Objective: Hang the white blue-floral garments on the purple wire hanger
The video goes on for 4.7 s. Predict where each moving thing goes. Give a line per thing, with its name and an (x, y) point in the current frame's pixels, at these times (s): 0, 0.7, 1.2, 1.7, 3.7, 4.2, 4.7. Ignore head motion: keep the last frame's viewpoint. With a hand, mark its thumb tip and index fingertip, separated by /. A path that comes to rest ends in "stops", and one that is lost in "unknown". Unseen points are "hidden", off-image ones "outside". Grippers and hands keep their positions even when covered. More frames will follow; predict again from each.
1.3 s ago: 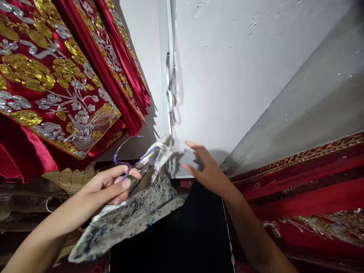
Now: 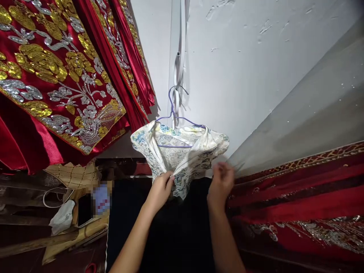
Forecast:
white blue-floral garment: (179, 161) (172, 153) (185, 157) (178, 160) (170, 187) (188, 188) (169, 174)
left hand: (174, 177)/(176, 183) (175, 168)/(168, 165) (182, 135)/(171, 130) (177, 144)/(166, 140) (173, 183)/(170, 183) (176, 174)/(177, 181) (150, 174)/(143, 183)
right hand: (217, 165)/(219, 161) (171, 176)/(170, 180) (173, 171)/(179, 180) (183, 138)/(179, 140) (173, 168)/(170, 181) (180, 178)/(179, 178) (185, 142)/(182, 140)

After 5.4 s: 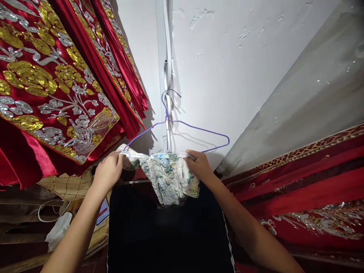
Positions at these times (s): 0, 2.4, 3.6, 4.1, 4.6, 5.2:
white blue-floral garment: (168, 174) (172, 178) (176, 164) (168, 166) (160, 162) (161, 164)
purple wire hanger: (172, 135) (141, 148) (201, 126) (170, 132) (170, 127) (170, 127)
left hand: (124, 155)/(126, 156) (144, 143)/(142, 148) (128, 156)/(144, 151) (147, 168)/(144, 163) (154, 181)/(154, 175) (158, 184)/(157, 177)
right hand: (186, 159)/(193, 163) (217, 169)/(192, 179) (198, 149)/(218, 123) (181, 152)/(189, 126) (168, 172)/(166, 185) (170, 177)/(172, 182)

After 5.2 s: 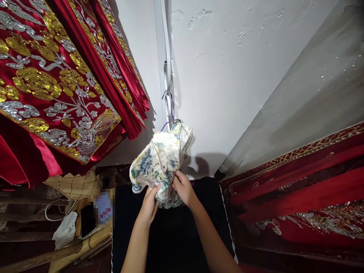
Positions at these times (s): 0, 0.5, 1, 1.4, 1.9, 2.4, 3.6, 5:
white blue-floral garment: (162, 163) (172, 158) (172, 159) (169, 161) (172, 162) (173, 155) (180, 176) (167, 175)
left hand: (159, 182)/(159, 176) (167, 184)/(165, 175) (172, 185)/(172, 190) (179, 189)/(178, 194) (171, 142)/(169, 127) (147, 136)/(148, 136) (177, 172)/(178, 172) (133, 159)/(135, 161)
right hand: (172, 176)/(174, 181) (169, 184)/(169, 188) (177, 171)/(180, 178) (185, 133)/(190, 138) (184, 131)/(185, 136) unknown

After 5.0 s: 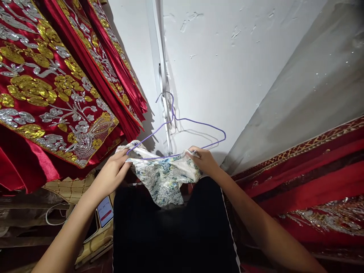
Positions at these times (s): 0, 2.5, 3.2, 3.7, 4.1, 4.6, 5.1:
white blue-floral garment: (165, 176) (172, 191) (160, 189) (173, 164) (173, 162) (167, 156) (173, 157)
purple wire hanger: (175, 136) (139, 154) (131, 155) (164, 128) stops
left hand: (131, 161)/(133, 163) (140, 153)/(142, 156) (127, 149)/(116, 142) (163, 172)/(167, 159) (172, 179)/(173, 186) (175, 173)/(176, 164) (176, 154)/(172, 148)

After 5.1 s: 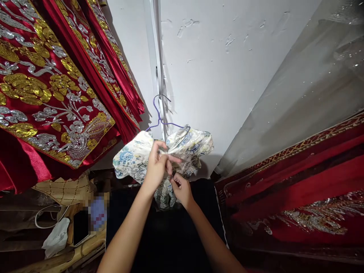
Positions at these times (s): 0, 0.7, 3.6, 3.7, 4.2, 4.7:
white blue-floral garment: (168, 158) (165, 166) (164, 189) (170, 180) (169, 169) (156, 179)
left hand: (171, 155)/(167, 149) (169, 145)/(166, 141) (158, 176)/(164, 173) (160, 184)/(163, 169) (154, 180)/(154, 179) (122, 179)/(118, 178)
right hand: (171, 179)/(173, 183) (176, 146)/(171, 141) (157, 184)/(162, 181) (170, 174)/(172, 172) (184, 140)/(185, 143) (176, 150)/(180, 155)

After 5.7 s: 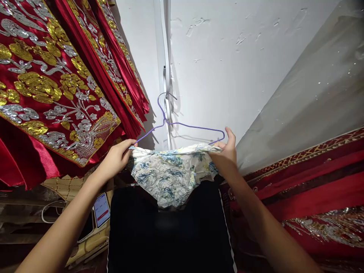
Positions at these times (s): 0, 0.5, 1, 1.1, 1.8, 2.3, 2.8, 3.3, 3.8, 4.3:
white blue-floral garment: (169, 174) (181, 170) (171, 168) (172, 166) (149, 221) (180, 170) (175, 167) (178, 164) (171, 159) (178, 162)
purple wire hanger: (171, 135) (166, 132) (162, 131) (162, 130) (136, 191) (180, 135) (173, 135) (173, 132) stops
left hand: (133, 152)/(140, 146) (132, 141)/(134, 142) (130, 143)/(132, 144) (128, 140)/(132, 142) (159, 171)/(171, 181) (127, 150)/(134, 153) (167, 178)/(168, 167) (172, 189)/(173, 194) (177, 185)/(174, 180) (181, 143)/(164, 144)
right hand: (207, 150)/(221, 130) (217, 143)/(219, 148) unknown

